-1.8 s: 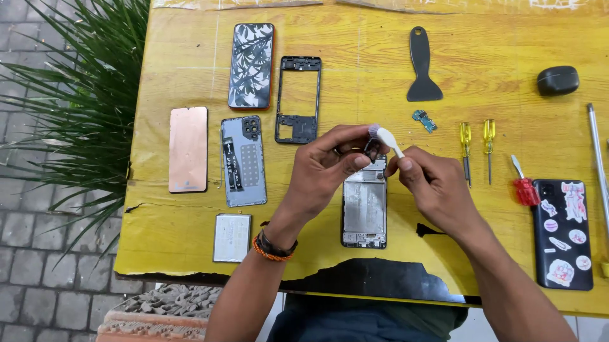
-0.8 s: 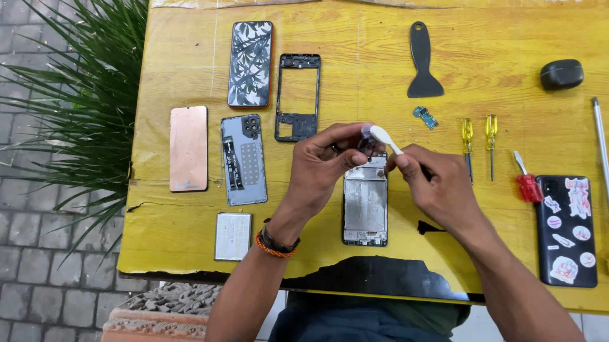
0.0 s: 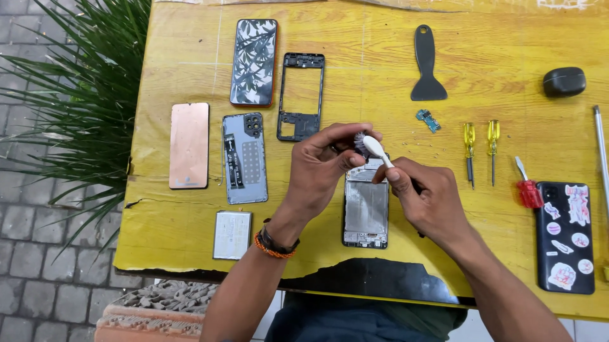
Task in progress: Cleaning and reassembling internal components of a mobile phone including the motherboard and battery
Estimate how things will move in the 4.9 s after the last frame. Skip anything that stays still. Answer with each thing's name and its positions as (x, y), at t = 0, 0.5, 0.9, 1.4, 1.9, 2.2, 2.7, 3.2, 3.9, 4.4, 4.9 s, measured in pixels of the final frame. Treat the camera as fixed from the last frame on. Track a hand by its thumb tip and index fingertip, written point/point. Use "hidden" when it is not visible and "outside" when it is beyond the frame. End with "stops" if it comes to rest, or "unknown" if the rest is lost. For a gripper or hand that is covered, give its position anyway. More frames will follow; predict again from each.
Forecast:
purple and white toothbrush: (395, 172) (401, 168) (397, 170) (394, 172) (396, 177) (396, 179) (399, 175) (404, 166) (400, 167) (395, 171) (433, 166)
small black camera bracket: (363, 144) (373, 149) (356, 138) (348, 133) (370, 146) (368, 143) (369, 147) (378, 149) (368, 143) (362, 139) (364, 138)
left hand: (367, 159)/(366, 123) (377, 165)/(373, 132) (357, 152)/(355, 119) (349, 148)/(347, 115) (384, 167)/(381, 132) (373, 160)/(371, 127) (376, 162)/(373, 129) (378, 163)/(375, 132) (370, 156)/(368, 125) (368, 153)/(367, 121) (366, 151)/(365, 126)
right hand: (391, 165)/(375, 181) (398, 159)/(387, 187) (395, 163)/(382, 182) (394, 165)/(383, 187) (394, 168)/(384, 194) (393, 170)/(386, 195) (396, 167)/(383, 187) (401, 155)/(385, 175) (398, 160)/(383, 181) (392, 166)/(381, 182) (429, 164)/(406, 179)

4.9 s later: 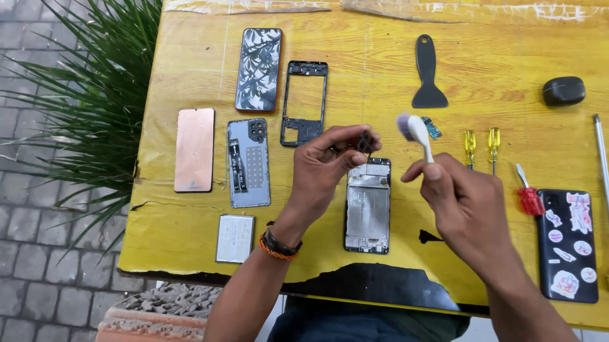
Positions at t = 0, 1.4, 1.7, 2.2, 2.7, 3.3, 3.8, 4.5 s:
purple and white toothbrush: (433, 170) (401, 179) (404, 172) (402, 181) (394, 184) (402, 174) (495, 126) (552, 128)
small black camera bracket: (365, 143) (356, 138) (357, 139) (360, 139) (358, 138) (357, 135) (359, 130) (383, 127)
left hand: (367, 155)/(366, 130) (357, 150)/(356, 122) (362, 153)/(361, 124) (360, 152)/(361, 124) (360, 154)/(357, 123) (361, 152)/(357, 122) (362, 146)/(358, 114) (385, 137)/(386, 119)
right hand: (429, 167)/(407, 182) (382, 173)/(369, 177) (386, 166)/(372, 170) (384, 174)/(369, 179) (383, 182)/(372, 189) (384, 167)/(371, 176) (482, 120)/(464, 126) (538, 122)/(541, 113)

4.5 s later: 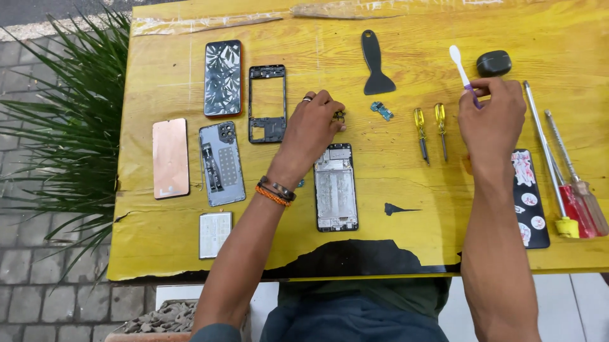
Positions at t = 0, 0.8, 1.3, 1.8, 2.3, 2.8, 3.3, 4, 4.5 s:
purple and white toothbrush: (471, 93) (464, 98) (443, 96) (446, 94) (436, 91) stops
yellow screwdriver with black shaft: (422, 135) (422, 135) (422, 135) (422, 135) (422, 135) (422, 135) (419, 135) (414, 124) (386, 132)
left hand: (342, 124)/(341, 109) (295, 119)/(315, 94) (302, 122)/(329, 106) (302, 122)/(328, 111) (301, 124)/(326, 112) (300, 135)/(341, 107) (305, 138)/(346, 118) (340, 144)/(350, 127) (372, 156)/(370, 149)
right hand: (470, 93)/(471, 85) (465, 93)/(467, 85) (463, 111)/(460, 104) (461, 116)/(457, 123) (453, 97)/(453, 100) (410, 106)/(413, 109) (415, 99)/(417, 97) (410, 107)/(415, 93) (386, 126)/(395, 106)

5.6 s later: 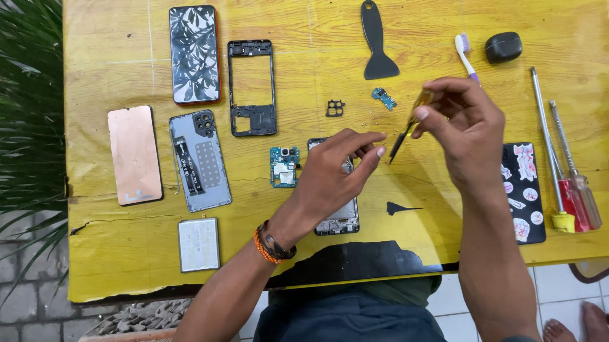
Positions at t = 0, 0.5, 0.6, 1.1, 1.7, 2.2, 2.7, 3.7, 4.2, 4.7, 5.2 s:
yellow screwdriver with black shaft: (410, 127) (429, 130) stops
blue-green phone motherboard: (285, 167) hidden hidden hidden (284, 170) (299, 156) (338, 151) (329, 154) stops
left hand: (381, 152)/(384, 136) (318, 119)/(327, 103) (313, 117)/(319, 104) (326, 166)/(328, 136) (276, 190)/(285, 143) (301, 175)/(285, 126) (326, 174)/(312, 128) (313, 167)/(319, 138) (315, 174)/(319, 138) (315, 173)/(317, 143) (317, 175)/(317, 144)
right hand: (415, 110)/(425, 91) (426, 109)/(431, 97) (423, 112)/(428, 101) (425, 97)/(426, 89) (412, 99)/(409, 97) (387, 117)/(386, 114) (352, 150)/(355, 158) (351, 152)/(349, 138) (352, 151)/(347, 139) (346, 151)/(345, 136) (347, 154)/(344, 136)

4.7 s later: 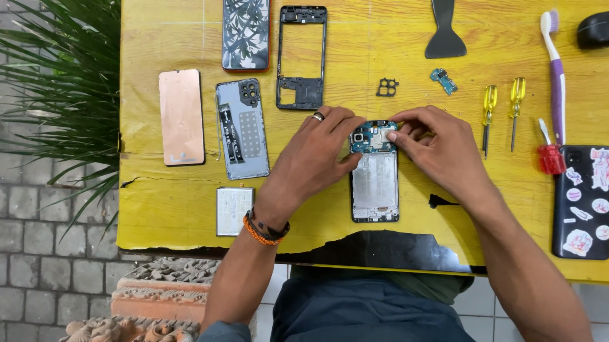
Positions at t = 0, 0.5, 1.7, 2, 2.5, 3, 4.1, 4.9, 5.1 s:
left hand: (355, 155)/(362, 123) (357, 157)/(361, 125) (356, 154)/(360, 130) (356, 153)/(360, 134) (353, 153)/(364, 131) (356, 152)/(359, 132) (360, 157)/(369, 110) (333, 95)/(330, 76) (312, 89)/(296, 66)
right hand: (391, 135)/(393, 118) (392, 138)/(391, 118) (394, 135)/(385, 131) (390, 137)/(381, 136) (389, 142)/(379, 141) (391, 143)/(381, 147) (507, 89)/(510, 81) (488, 91)/(499, 80) (486, 90)/(501, 78)

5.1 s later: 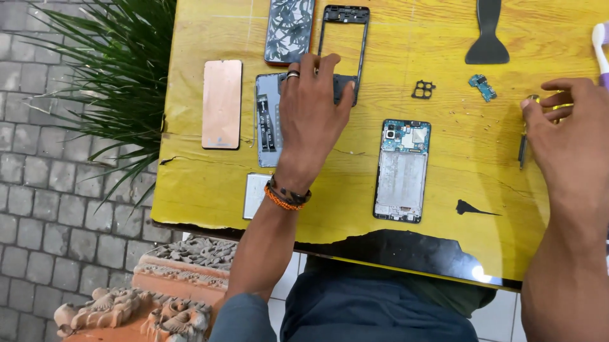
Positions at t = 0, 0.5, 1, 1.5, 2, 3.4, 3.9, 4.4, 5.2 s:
silver phone battery: (259, 196) (259, 196) (265, 199) (276, 200) (374, 224) (405, 179) (404, 180) (406, 183) (410, 185)
left hand: (350, 84)/(337, 61) (250, 128)/(241, 111) (281, 208)/(252, 181) (294, 208)/(264, 176) (360, 235)/(375, 180) (379, 224)/(385, 154) (381, 223)/(391, 153) (382, 222)/(395, 151) (385, 224)/(395, 148)
right hand: (528, 99)/(545, 87) (516, 103)/(533, 89) (510, 97)/(502, 101) (520, 105)/(540, 91) (499, 105)/(498, 104) (419, 157)/(417, 158) (420, 158)/(419, 157) (419, 160)/(415, 159) (429, 164)/(423, 167)

